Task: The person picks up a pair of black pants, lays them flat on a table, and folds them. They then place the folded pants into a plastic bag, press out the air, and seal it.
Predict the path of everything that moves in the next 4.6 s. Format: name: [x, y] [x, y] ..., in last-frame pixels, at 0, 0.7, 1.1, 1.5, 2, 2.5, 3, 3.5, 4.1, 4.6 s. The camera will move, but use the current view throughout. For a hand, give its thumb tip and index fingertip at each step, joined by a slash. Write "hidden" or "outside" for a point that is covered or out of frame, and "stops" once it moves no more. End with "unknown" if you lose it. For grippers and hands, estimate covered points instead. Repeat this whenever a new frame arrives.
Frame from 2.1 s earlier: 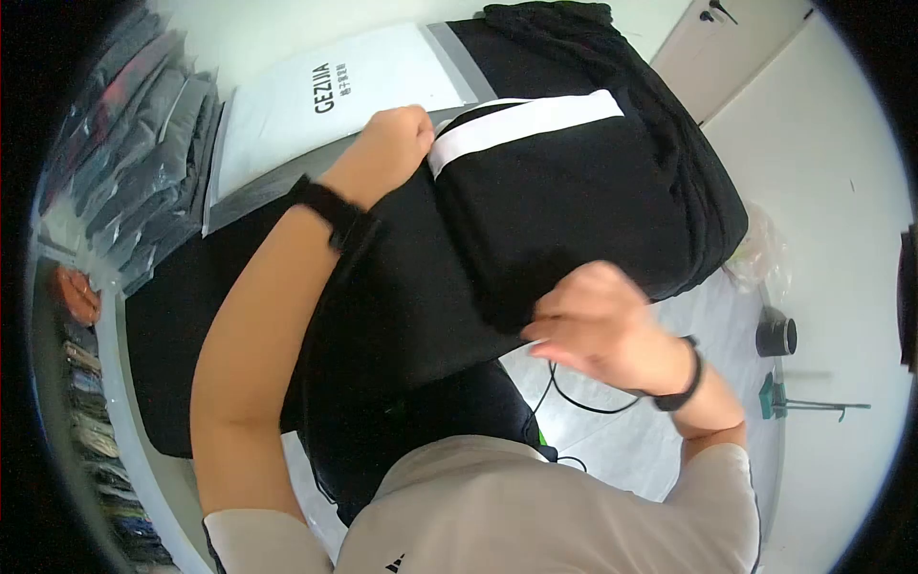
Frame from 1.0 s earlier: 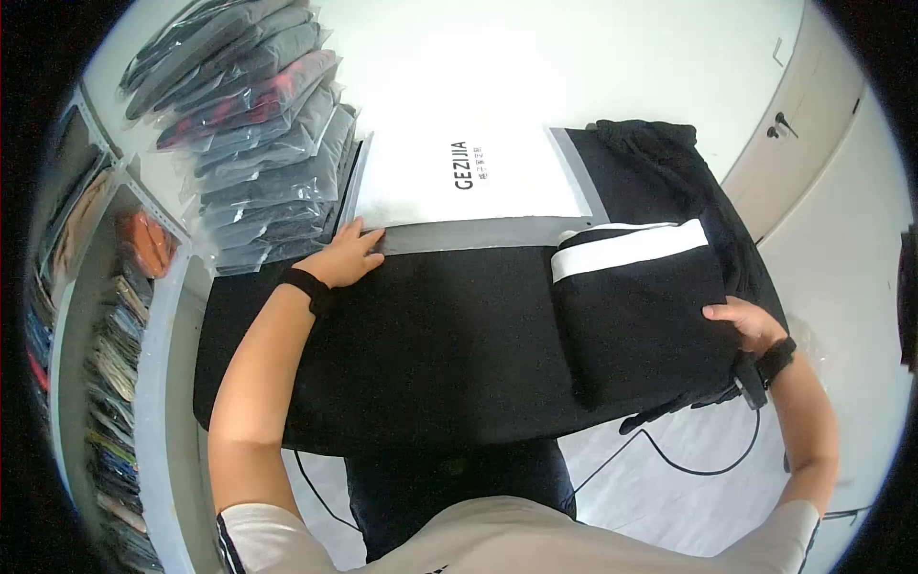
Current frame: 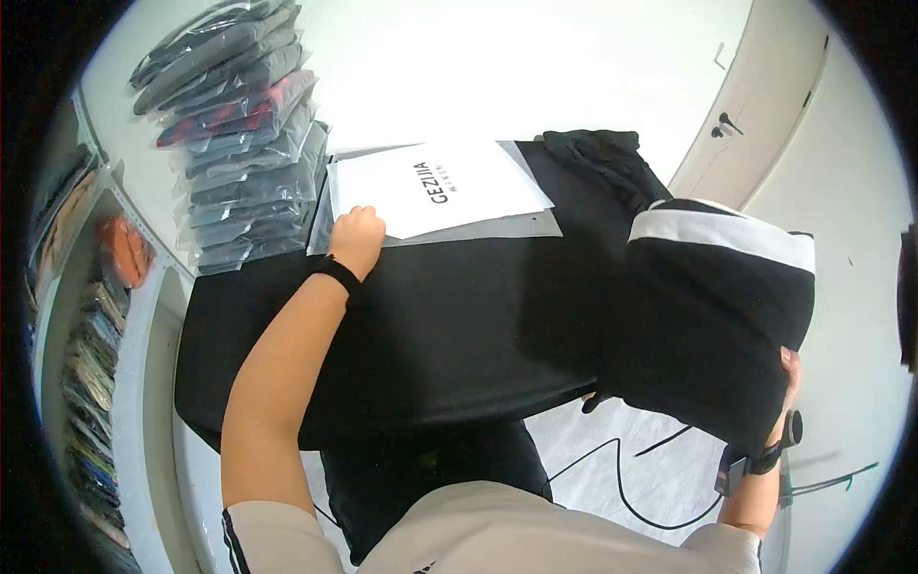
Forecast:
black pants with white waistband: [710, 319] [707, 321] [717, 326] [677, 331] [509, 336] [505, 330] [489, 344] [531, 326] [555, 347] [702, 378]
frosted GEZIJIA zip bag: [435, 191] [436, 206] [474, 249] [478, 286] [478, 262] [478, 262] [478, 262] [478, 262] [478, 262] [486, 293]
white paper sheet: [433, 187] [428, 200] [441, 221] stops
left hand: [371, 228]/[372, 232] [439, 278]/[437, 267] [423, 328]/[433, 291] [462, 384]/[453, 348] [455, 358]/[447, 330] [445, 354]/[429, 322] [439, 372]/[427, 338] [553, 391]/[533, 304] [515, 363]/[518, 338] [432, 358]/[435, 345]
right hand: [788, 352]/[765, 339] [783, 353]/[759, 341] [787, 360]/[765, 349] [762, 357]/[736, 338] [588, 316]/[574, 318] [571, 307]/[551, 305] [541, 338]/[529, 327] [542, 333]/[532, 319] [586, 342]/[566, 342] [727, 383]/[703, 371]

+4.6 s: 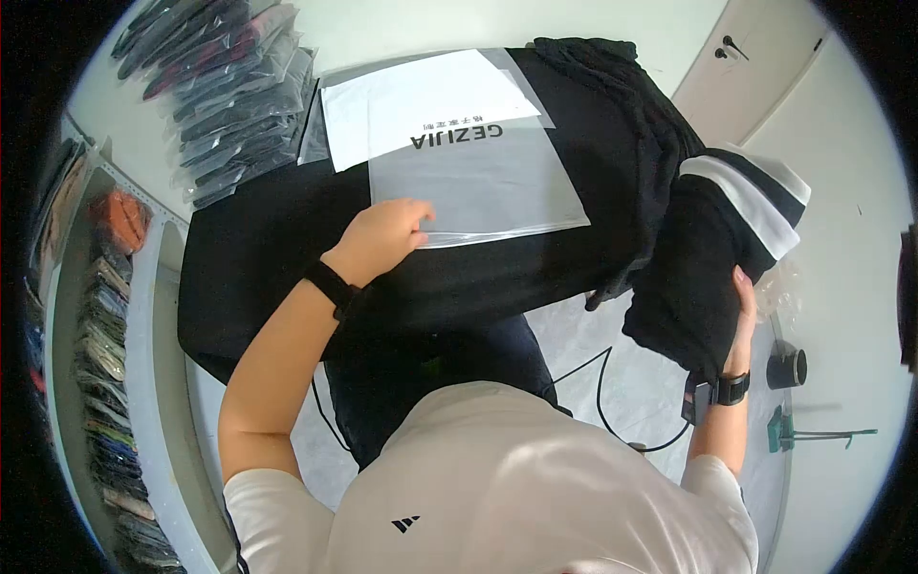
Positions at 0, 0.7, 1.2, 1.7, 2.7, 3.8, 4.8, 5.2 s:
black pants with white waistband: [706, 261] [533, 280] [545, 257] [544, 209] [485, 161] [477, 177] [425, 164] [424, 178]
frosted GEZIJIA zip bag: [470, 165] [474, 130] [464, 139] [535, 121] [482, 136] [472, 158] [431, 168] [433, 174]
left hand: [422, 239]/[424, 226] [428, 196]/[460, 156] [416, 201]/[474, 139] [579, 241]/[619, 206] [440, 271]/[402, 213] [420, 274]/[383, 222] [420, 299]/[417, 251] [433, 293]/[428, 246]
right hand: [732, 267]/[706, 256] [558, 304]/[562, 229] [565, 253]/[560, 219] [569, 207]/[558, 188] [492, 144]/[541, 130] [438, 236]/[440, 178] [441, 210]/[423, 176] [426, 160]/[435, 117]

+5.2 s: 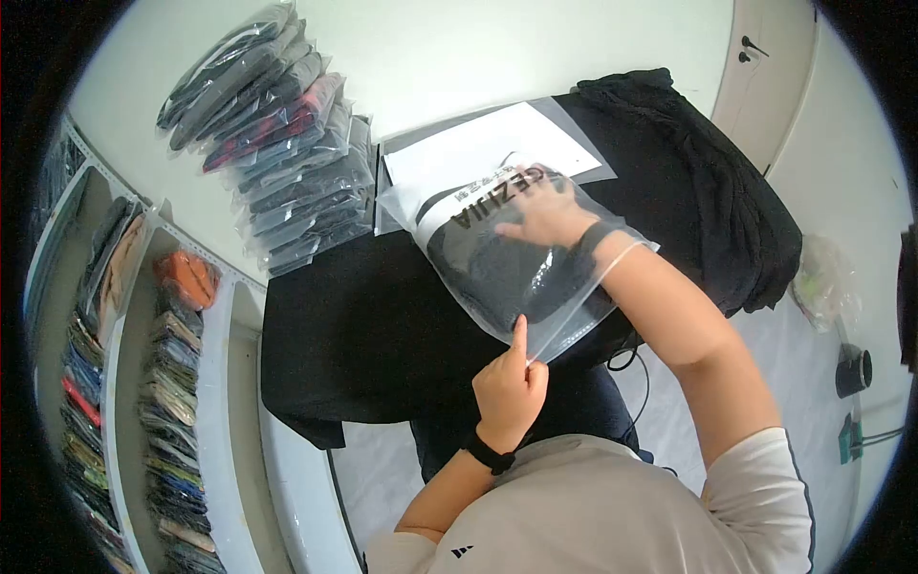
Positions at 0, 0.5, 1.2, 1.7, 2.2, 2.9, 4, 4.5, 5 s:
black pants with white waistband: [505, 247] [497, 251] [478, 210] [483, 214] [483, 214] [483, 211] [487, 131] [515, 244] [518, 240]
frosted GEZIJIA zip bag: [516, 247] [507, 255] [510, 243] [516, 253] [518, 251] [516, 254] [495, 89] [534, 292] [534, 287]
left hand: [527, 359]/[520, 317] [519, 375]/[501, 341] [569, 378]/[556, 371] [572, 385]/[560, 367] [570, 387]/[558, 369] [470, 342]/[477, 367] [257, 64]/[264, 66] [432, 350]/[446, 372] [457, 314]/[449, 331]
right hand: [504, 229]/[505, 184] [541, 301]/[543, 249] [510, 266]/[487, 222] [573, 302]/[574, 271] [500, 311]/[477, 278] [628, 224]/[626, 249] outside [653, 303]/[653, 329] [608, 273]/[611, 281]

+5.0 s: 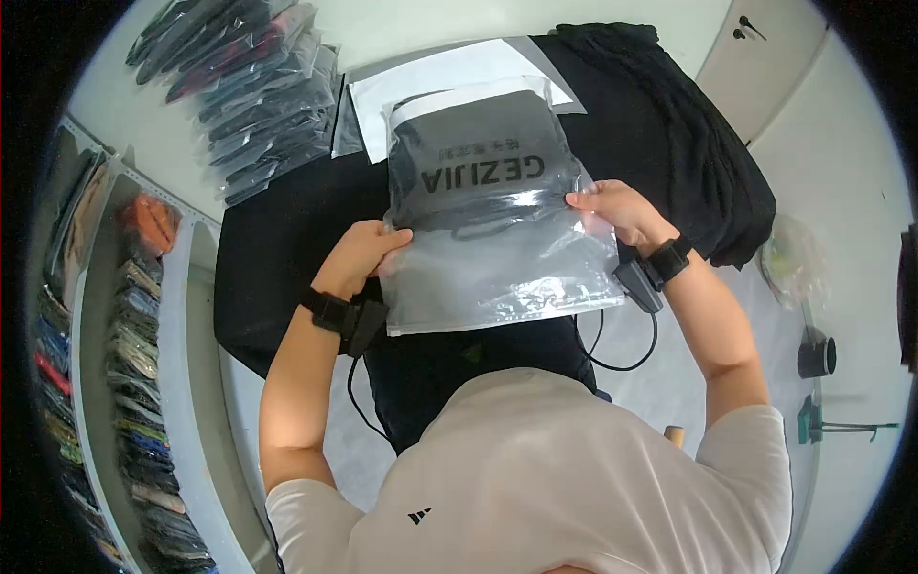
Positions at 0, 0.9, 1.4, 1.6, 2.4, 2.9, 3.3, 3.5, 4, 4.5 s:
frosted GEZIJIA zip bag: [491, 205] [493, 208] [484, 168] [482, 170] [480, 167] [470, 149] [474, 158] [475, 157] [474, 160] [465, 159]
left hand: [409, 230]/[400, 248] [398, 275]/[415, 255] [378, 203]/[392, 218] [370, 200]/[384, 210] [373, 205]/[386, 220] [404, 167]/[396, 146] [482, 206]/[482, 158] [481, 207]/[482, 163] [478, 208]/[479, 166] [370, 168]/[370, 173]
right hand: [569, 196]/[573, 206] [603, 239]/[585, 226] [602, 176]/[598, 202] [600, 172]/[593, 202] [603, 171]/[599, 196] [499, 180]/[487, 146] [509, 199]/[494, 156] [509, 197]/[494, 158] [510, 194]/[496, 159] [440, 172]/[432, 148]

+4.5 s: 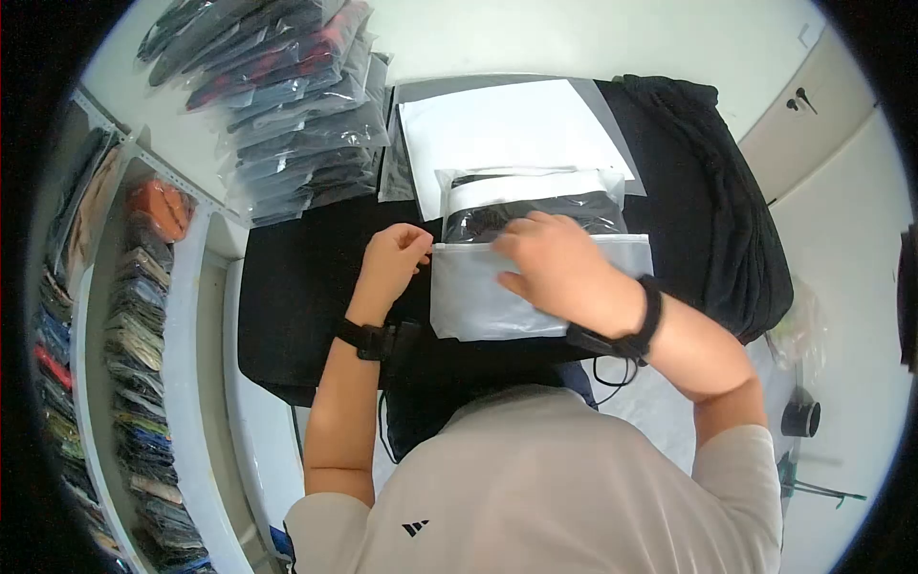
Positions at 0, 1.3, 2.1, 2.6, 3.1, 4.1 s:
black pants with white waistband: [534, 230] [534, 230] [534, 230] [548, 214] [527, 180] [513, 273]
frosted GEZIJIA zip bag: [535, 258] [534, 254] [544, 255] [567, 231] [539, 173] [522, 271]
left hand: [429, 239]/[427, 241] [423, 230]/[423, 237] [471, 342]/[485, 293] [473, 238]/[469, 233] [439, 199]/[437, 160] [454, 263]/[432, 253]
right hand: [513, 279]/[506, 246] [589, 228]/[593, 223] [621, 341]/[613, 301] [641, 317]/[645, 241] [613, 204]/[612, 183] [589, 269]/[595, 245]

